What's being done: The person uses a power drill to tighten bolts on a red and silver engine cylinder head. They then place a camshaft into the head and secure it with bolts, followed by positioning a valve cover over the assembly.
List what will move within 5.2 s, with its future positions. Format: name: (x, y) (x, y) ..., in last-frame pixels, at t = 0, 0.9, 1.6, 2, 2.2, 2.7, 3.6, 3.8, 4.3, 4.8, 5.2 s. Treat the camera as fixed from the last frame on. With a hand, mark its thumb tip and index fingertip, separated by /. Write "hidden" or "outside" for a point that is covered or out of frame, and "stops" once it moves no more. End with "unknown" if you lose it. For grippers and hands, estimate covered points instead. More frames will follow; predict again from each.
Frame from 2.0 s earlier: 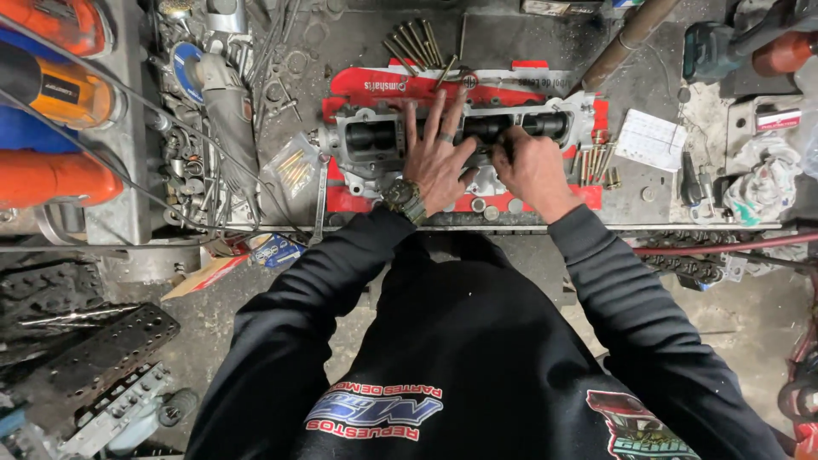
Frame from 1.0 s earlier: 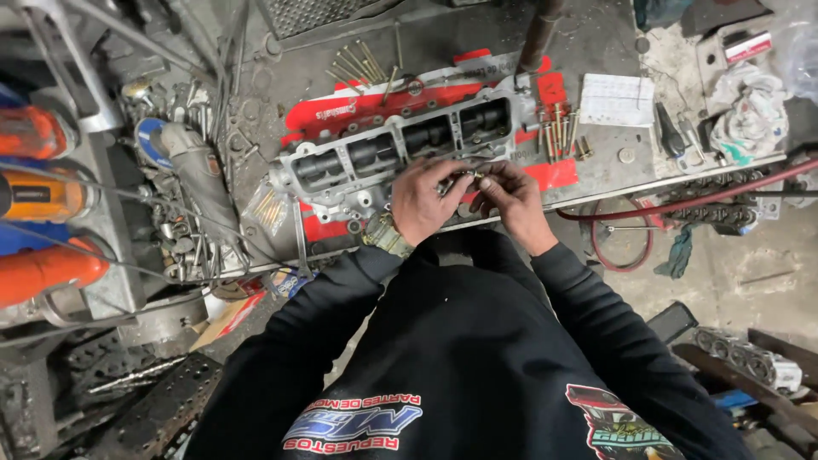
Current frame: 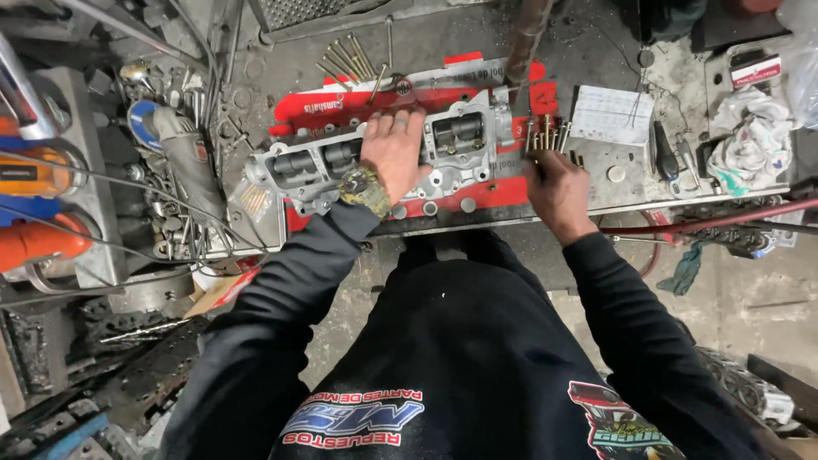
short brass-colored bolt: hidden hidden (446, 149) (463, 157) (488, 151) (598, 170) hidden hidden hidden hidden hidden
left hand: (423, 172)/(418, 111) (411, 129)/(412, 104) (435, 167)/(433, 145) (443, 151)/(442, 139) (489, 158)/(487, 144) (527, 142)/(539, 119) (456, 130)/(449, 93) (454, 162)/(451, 98) (454, 159)/(450, 95) (477, 179)/(470, 131) (485, 173)/(477, 140)
right hand: (526, 162)/(528, 157) (447, 147)/(459, 143) (456, 141)/(454, 149) (473, 143)/(469, 153) (506, 152)/(504, 170) (603, 168)/(602, 167) (487, 131)/(483, 137) (493, 129)/(499, 139) (490, 132)/(484, 134) (493, 142)/(493, 138) (479, 145)/(485, 140)

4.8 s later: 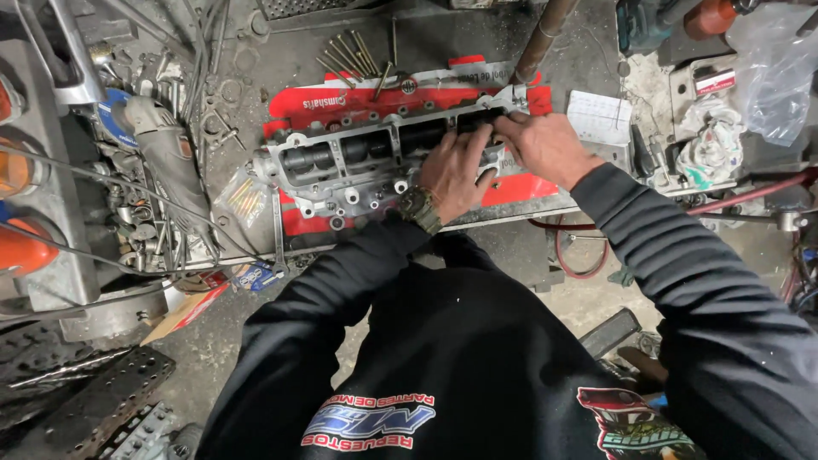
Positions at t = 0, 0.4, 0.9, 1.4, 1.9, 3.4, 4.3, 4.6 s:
short brass-colored bolt: hidden hidden hidden (492, 136) (500, 137) (597, 187) hidden hidden
left hand: (491, 173)/(489, 125) (494, 168)/(484, 137) (480, 164)/(485, 140) (489, 161)/(487, 135) (490, 160)/(490, 136) (504, 230)/(503, 218) (230, 178)/(242, 165) (233, 174)/(250, 169)
right hand: (506, 137)/(504, 133) (494, 139)/(500, 134) (492, 143)/(502, 141) (495, 133)/(503, 136) (507, 133)/(508, 132) (612, 189)/(616, 201) (515, 128)/(502, 122) (509, 123)/(501, 124)

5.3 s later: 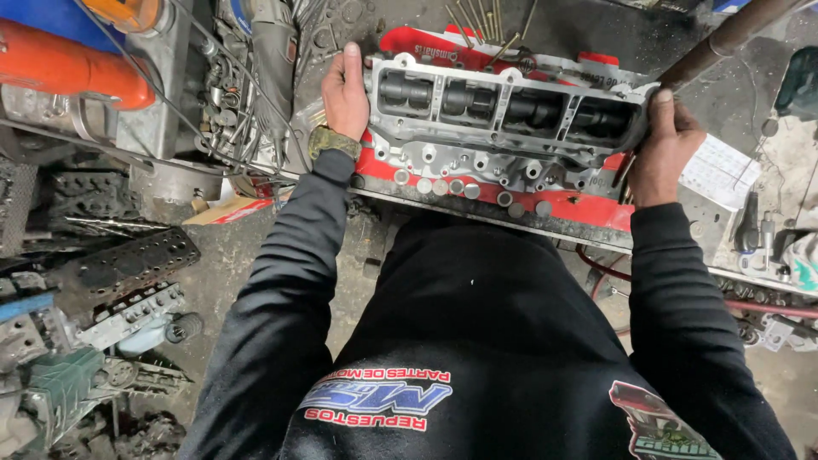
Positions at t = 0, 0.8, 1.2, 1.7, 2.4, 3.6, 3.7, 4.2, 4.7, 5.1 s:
silver camshaft housing: (504, 105) (512, 80) (502, 58) (497, 41) (498, 58) (487, 52) stops
steel bucket tappet: hidden hidden hidden (397, 49) (397, 49) (397, 49) (397, 49) (396, 55) (387, 42) (302, 90)
steel bucket tappet: hidden hidden hidden (593, 77) (593, 77) (593, 77) (592, 81) (611, 96) (635, 114) (666, 108)
left hand: (350, 52)/(365, 73) (370, 28)/(374, 56) (366, 15)/(360, 44) outside/(371, 24) (372, 21)/(373, 50) (342, 25)/(336, 34) (342, 35)/(330, 33) (394, 49)/(375, 50) (381, 41)/(370, 52) (291, 91)/(301, 67)
right hand: (667, 99)/(655, 105) (673, 59)/(659, 72) (651, 44)/(640, 57) (645, 25)/(636, 49) (637, 57)/(641, 66) (604, 76)/(626, 84) (600, 75)/(626, 88) (596, 77)/(617, 83) (652, 127)/(637, 116) (678, 116)/(695, 133)

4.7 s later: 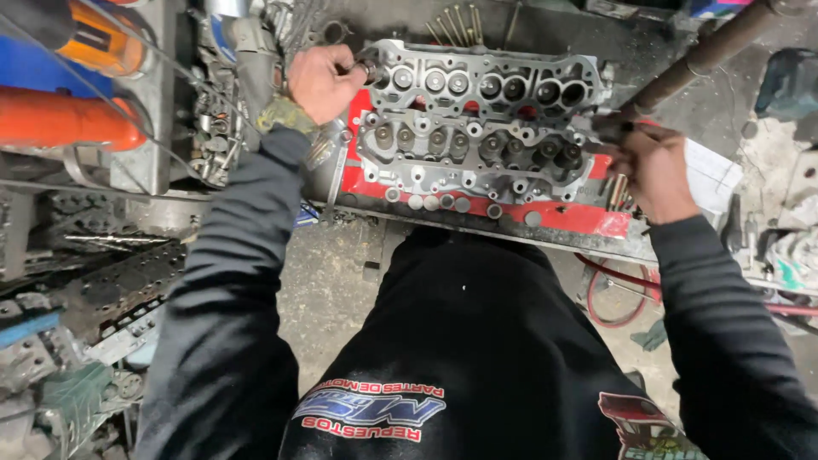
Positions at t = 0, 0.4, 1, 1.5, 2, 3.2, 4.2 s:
steel bucket tappet: (363, 70) (280, 125) (348, 125) (372, 135) (371, 134) (366, 139) (366, 139)
steel bucket tappet: (403, 78) (403, 78) (403, 78) (403, 78) (403, 78) hidden (377, 90)
steel bucket tappet: (547, 92) (547, 92) (547, 92) (547, 92) (547, 92) (591, 113) (550, 149)
steel bucket tappet: (613, 130) (642, 131) (588, 150) (564, 156) (560, 152) (554, 146) (554, 146)
left hand: (357, 69)/(347, 80) (269, 127)/(278, 101) (353, 138)/(359, 111) (381, 149)/(382, 121) (381, 120)/(377, 118) (376, 85)/(367, 86) (376, 93)/(364, 99)
right hand: (631, 144)/(615, 133) (653, 139)/(671, 155) (583, 157)/(597, 167) (552, 152)/(562, 139) (557, 142)/(563, 143) (598, 117)/(615, 126) (565, 144)/(567, 137)

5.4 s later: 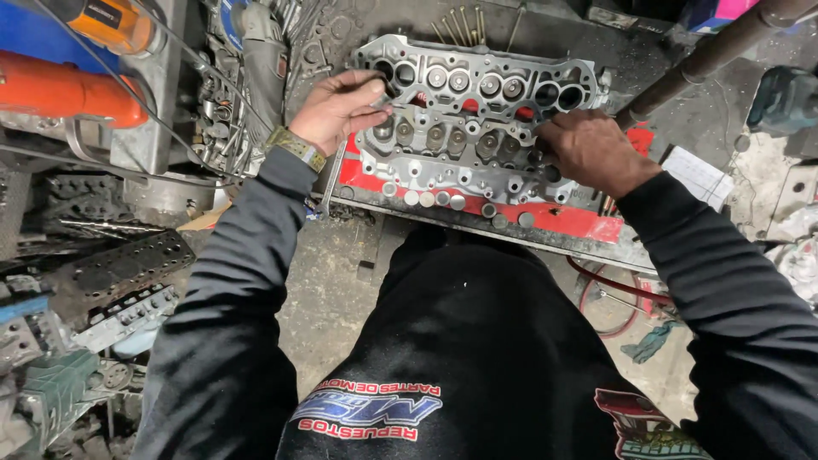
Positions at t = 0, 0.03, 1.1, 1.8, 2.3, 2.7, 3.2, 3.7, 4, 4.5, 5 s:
steel bucket tappet: (381, 95) (384, 98) (403, 126) (418, 117) (429, 109) stops
steel bucket tappet: (436, 78) (436, 78) (436, 78) (443, 76) (448, 74) (414, 80) (436, 123) (446, 123) stops
steel bucket tappet: (459, 82) (459, 82) (459, 82) (459, 82) (459, 82) (459, 82) (459, 82) (459, 82) (456, 83) (450, 86) (444, 89)
steel bucket tappet: (489, 84) (489, 84) (489, 84) (489, 84) (489, 84) (489, 84) (489, 84) (489, 84) (493, 84) (500, 84) (557, 89)
steel bucket tappet: (513, 88) (513, 88) (512, 89) (528, 85) (570, 90) (533, 128) (510, 140) (518, 137) stops
left hand: (378, 88)/(379, 78) (386, 95)/(380, 80) (407, 133)/(414, 132) (429, 83)/(416, 84) (432, 76)/(446, 70) (386, 71)/(413, 73) (444, 139)/(448, 107) (450, 85)/(445, 77) (450, 86)/(444, 77) (456, 90)/(439, 90) (422, 76)/(433, 75)
right hand: (549, 160)/(549, 137) (547, 161)/(547, 137) (515, 89)/(536, 89) (536, 88)/(538, 91) (599, 78)/(578, 80) (530, 151)/(521, 117) (508, 159)/(505, 130) (500, 82)/(517, 80) (507, 74)/(512, 72) (515, 88)/(524, 89) (583, 80)/(579, 77)

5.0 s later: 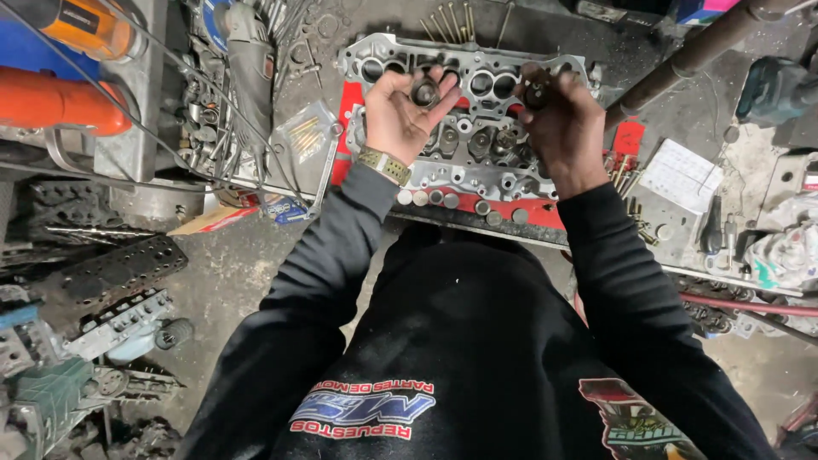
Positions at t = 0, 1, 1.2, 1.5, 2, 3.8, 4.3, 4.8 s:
steel bucket tappet: (426, 93) (458, 119) (542, 129) (542, 129) (542, 129) hidden hidden hidden
steel bucket tappet: (537, 92) (491, 124) (565, 136) (565, 136) (565, 136) hidden hidden hidden
crumpled white rag: (778, 252) (778, 252) (778, 252) (778, 252) outside hidden hidden hidden
left hand: (404, 79)/(416, 78) (459, 146)/(459, 102) (505, 142)/(513, 102) (581, 157)/(603, 131) (788, 216)/(800, 205) unknown
right hand: (564, 80)/(561, 77) (468, 150)/(482, 100) (547, 149)/(575, 120) (736, 206)/(785, 199) outside unknown

